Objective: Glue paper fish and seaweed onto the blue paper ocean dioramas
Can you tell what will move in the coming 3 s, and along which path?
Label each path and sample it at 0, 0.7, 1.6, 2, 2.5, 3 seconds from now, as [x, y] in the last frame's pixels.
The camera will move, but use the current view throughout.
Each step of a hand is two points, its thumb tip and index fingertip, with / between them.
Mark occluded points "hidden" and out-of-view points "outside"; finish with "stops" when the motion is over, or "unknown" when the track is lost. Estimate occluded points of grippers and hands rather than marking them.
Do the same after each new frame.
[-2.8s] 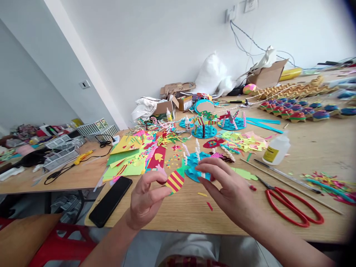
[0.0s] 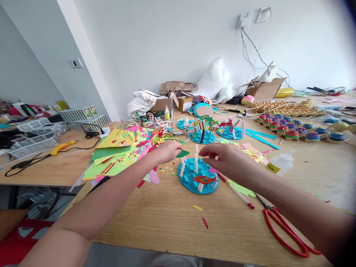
left hand: [179, 151]/[183, 154] [173, 148]/[177, 148] [180, 154]/[181, 149] [184, 165]/[185, 154] [186, 164]/[184, 158] [187, 165]/[186, 157]
right hand: [205, 158]/[200, 159] [183, 160]/[187, 160] [192, 155]/[192, 157] [188, 156]/[191, 157] stops

